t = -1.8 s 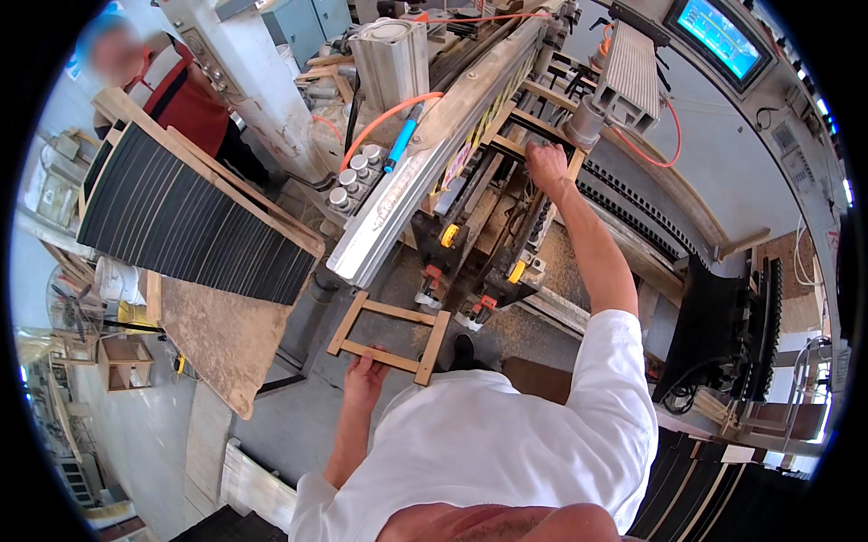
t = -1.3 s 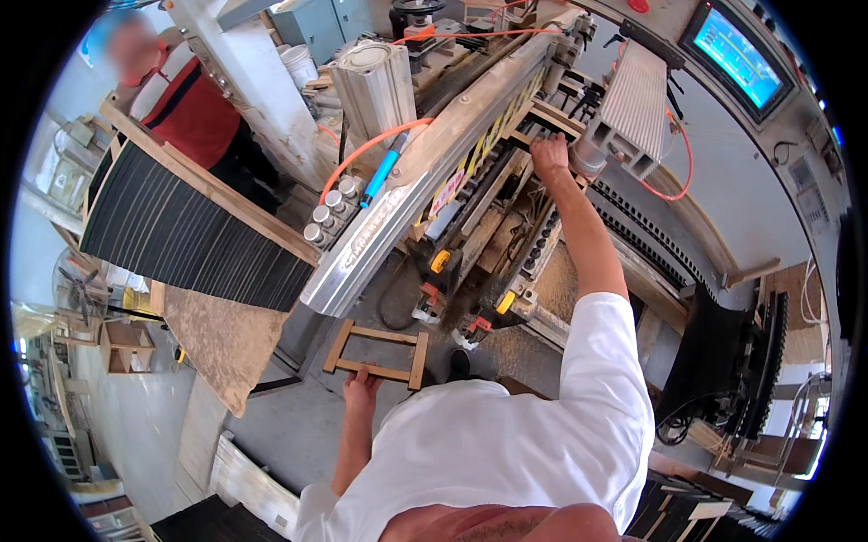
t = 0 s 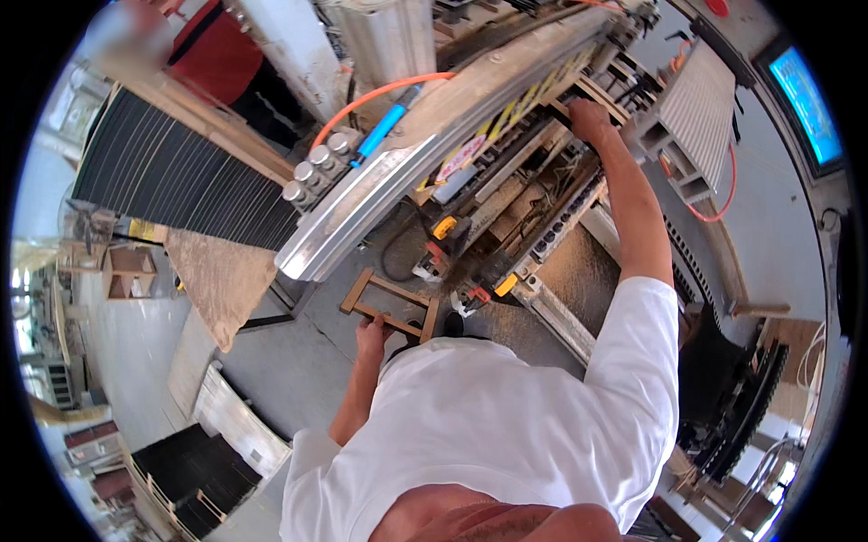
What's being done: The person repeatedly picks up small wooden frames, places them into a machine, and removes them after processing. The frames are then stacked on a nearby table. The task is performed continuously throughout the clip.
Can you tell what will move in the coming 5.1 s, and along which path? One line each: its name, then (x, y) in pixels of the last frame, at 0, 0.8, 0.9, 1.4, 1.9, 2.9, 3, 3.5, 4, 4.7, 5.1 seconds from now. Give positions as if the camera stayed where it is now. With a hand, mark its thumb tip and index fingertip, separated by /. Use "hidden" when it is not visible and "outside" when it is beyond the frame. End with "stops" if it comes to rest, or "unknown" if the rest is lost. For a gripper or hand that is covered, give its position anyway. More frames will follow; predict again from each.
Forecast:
small wooden frame: (391, 306) (372, 301) (362, 298) (178, 291) (89, 121) hidden hidden hidden hidden hidden hidden
small wooden frame: (590, 103) (588, 109) (588, 108) (591, 109) (593, 120) (593, 120) (593, 120) (593, 120) (593, 120) (592, 122) (538, 170)
small wooden frame: hidden hidden hidden hidden hidden outside outside outside outside (610, 356) (583, 209)
left hand: (381, 315)/(385, 313) (364, 312)/(365, 309) (351, 311)/(351, 306) (162, 339)/(164, 317) (63, 165)/(70, 154) (402, 338)/(410, 339) (421, 337)/(429, 337) (521, 227)/(528, 230) (572, 131)/(571, 146) (578, 119)/(580, 126) (527, 192)/(538, 188)
right hand: (579, 120)/(574, 112) (587, 121)/(584, 112) (588, 122)/(585, 113) (588, 123)/(590, 111) (512, 216)/(514, 211) (523, 527)/(540, 536) outside outside outside (574, 402)/(590, 393) (569, 248)/(574, 236)

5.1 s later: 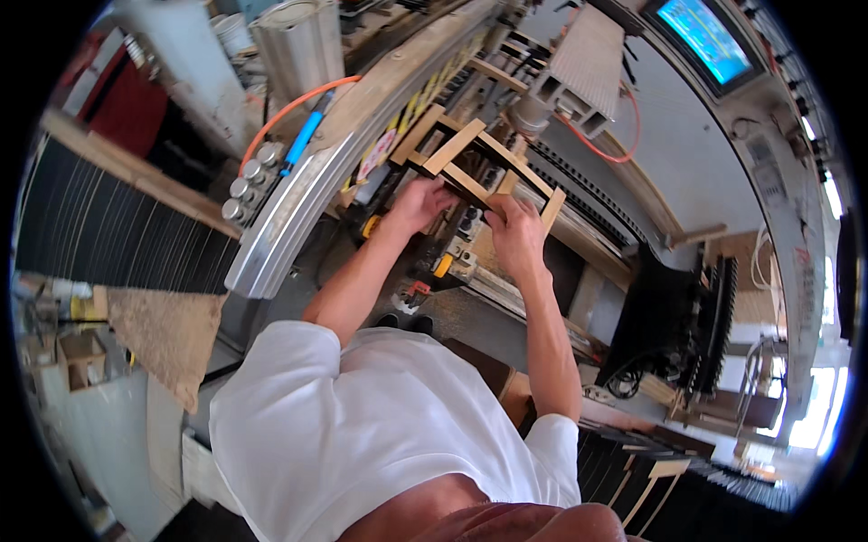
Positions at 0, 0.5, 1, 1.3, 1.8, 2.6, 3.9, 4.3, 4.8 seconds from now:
small wooden frame: (445, 153) (425, 197) (363, 310) (320, 325) (326, 319) (345, 308) hidden hidden hidden
small wooden frame: (495, 176) (454, 167) (469, 126) (478, 108) (482, 90) (479, 88) (448, 109) stops
left hand: (439, 178)/(449, 172) (417, 208)/(422, 196) (342, 335)/(348, 319) (307, 342)/(309, 333) (318, 333)/(319, 327) (337, 317)/(339, 313) unknown
right hand: (491, 215)/(493, 203) (459, 198)/(461, 184) (469, 152)/(468, 142) (475, 130)/(473, 122) (476, 106)/(473, 105) (474, 104)/(473, 103) (454, 125)/(460, 123) (398, 270)/(400, 267) (366, 313)/(367, 308)

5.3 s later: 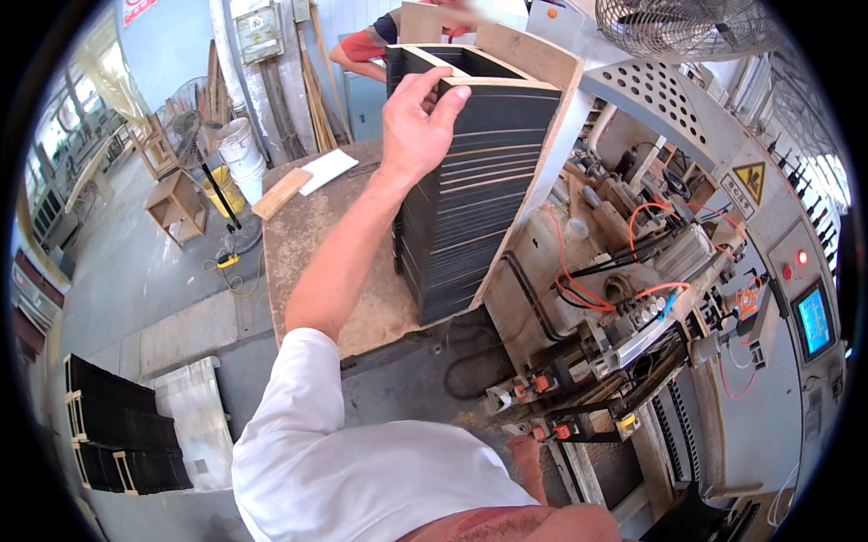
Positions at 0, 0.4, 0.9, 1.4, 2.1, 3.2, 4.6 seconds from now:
left hand: (464, 92)/(452, 76) (331, 71)/(358, 68) (401, 41)/(441, 54) (412, 45)/(443, 55) (417, 62)/(440, 63) (415, 62)/(443, 69) (425, 124)/(448, 145)
right hand: (509, 442)/(510, 443) (489, 400)/(500, 393) (505, 150)/(567, 129) unknown

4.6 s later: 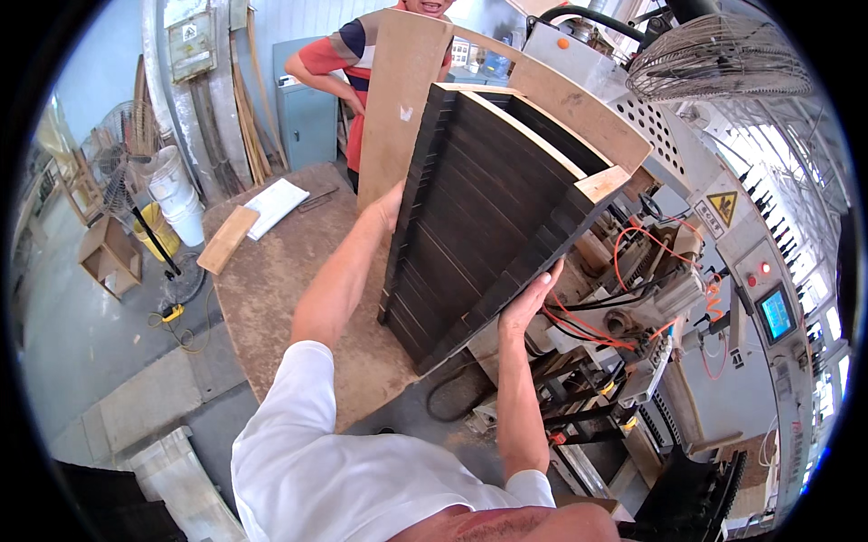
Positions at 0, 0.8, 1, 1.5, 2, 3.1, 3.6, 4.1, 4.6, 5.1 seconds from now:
small wooden frame: hidden hidden hidden (670, 334) (670, 334) hidden (656, 329) (652, 357) (652, 367) (606, 430)
small wooden frame: hidden hidden hidden outside outside (746, 503) (711, 426) (692, 385) (666, 370) (659, 354)
left hand: (427, 169)/(451, 193) (389, 166)/(414, 178) (341, 208)/(367, 211) (487, 410)/(491, 415) (554, 463)/(549, 464) (652, 338)/(647, 338) (641, 320)/(633, 319) (631, 363)/(628, 366) (627, 370)/(629, 368) (570, 433)/(569, 426)
right hand: (548, 274)/(562, 257) (544, 280)/(562, 272) (540, 328)/(552, 324) (579, 427)/(594, 410) outside (705, 509)/(714, 505) (682, 459)/(690, 452) (665, 405)/(669, 398) (639, 381)/(643, 374) (639, 362)/(640, 353)

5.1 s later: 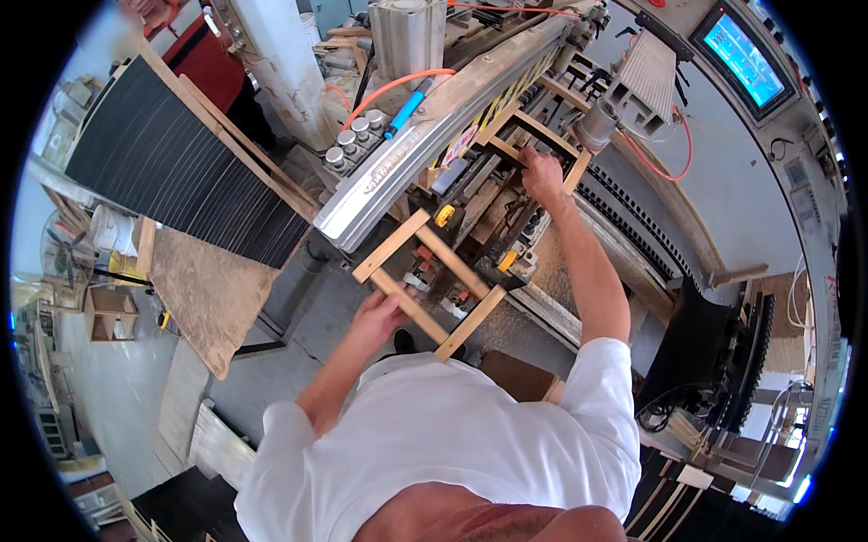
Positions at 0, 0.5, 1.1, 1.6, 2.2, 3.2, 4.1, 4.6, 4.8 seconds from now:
small wooden frame: (430, 286) (364, 291) (372, 307) (377, 307) (367, 330) (346, 320) (57, 172) (94, 109) (54, 155)
small wooden frame: (533, 150) (546, 134) (560, 107) (558, 106) (556, 107) (558, 107) (560, 115) stops
left hand: (395, 294)/(404, 284) (341, 305)/(346, 300) (361, 321)/(363, 318) (370, 314)/(370, 312) (361, 341)/(364, 343) (341, 329)/(340, 326) (34, 228)/(39, 209) (57, 156)/(73, 143) (59, 196)/(52, 175)
right hand: (529, 171)/(525, 158) (539, 150)/(536, 138) (546, 120)/(538, 110) (547, 115)/(546, 113) (546, 112)/(548, 107) (552, 116)/(550, 105) (524, 188)/(529, 186) (412, 305)/(416, 298) (419, 319)/(423, 316)

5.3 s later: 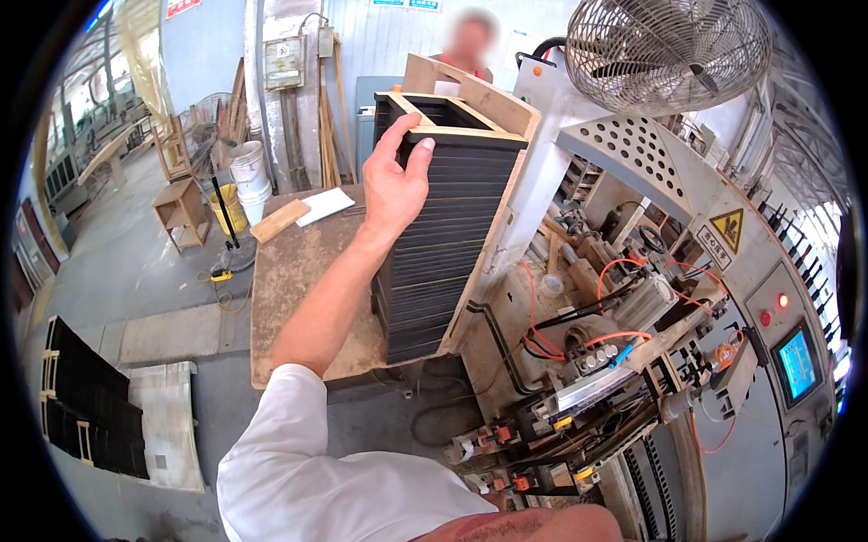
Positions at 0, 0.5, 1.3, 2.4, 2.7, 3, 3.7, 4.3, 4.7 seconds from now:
small wooden frame: (450, 117) (453, 116) (421, 111) (462, 133) hidden hidden hidden hidden hidden
small wooden frame: (662, 379) (662, 379) (662, 379) (662, 379) (662, 379) (662, 379) (657, 378) (628, 407) (614, 415)
small wooden frame: hidden hidden hidden hidden hidden hidden outside (651, 433) (630, 417)
left hand: (427, 144)/(418, 122) (421, 136)/(409, 113) (429, 141)/(423, 120) (480, 345)/(485, 318) (529, 496)/(541, 492) (547, 498)/(553, 495) (647, 375)/(636, 383) (609, 419)/(610, 418) (597, 422)/(600, 421)
right hand: (473, 485)/(471, 487) (475, 493)/(475, 495) (450, 527)/(451, 529) outside outside unknown

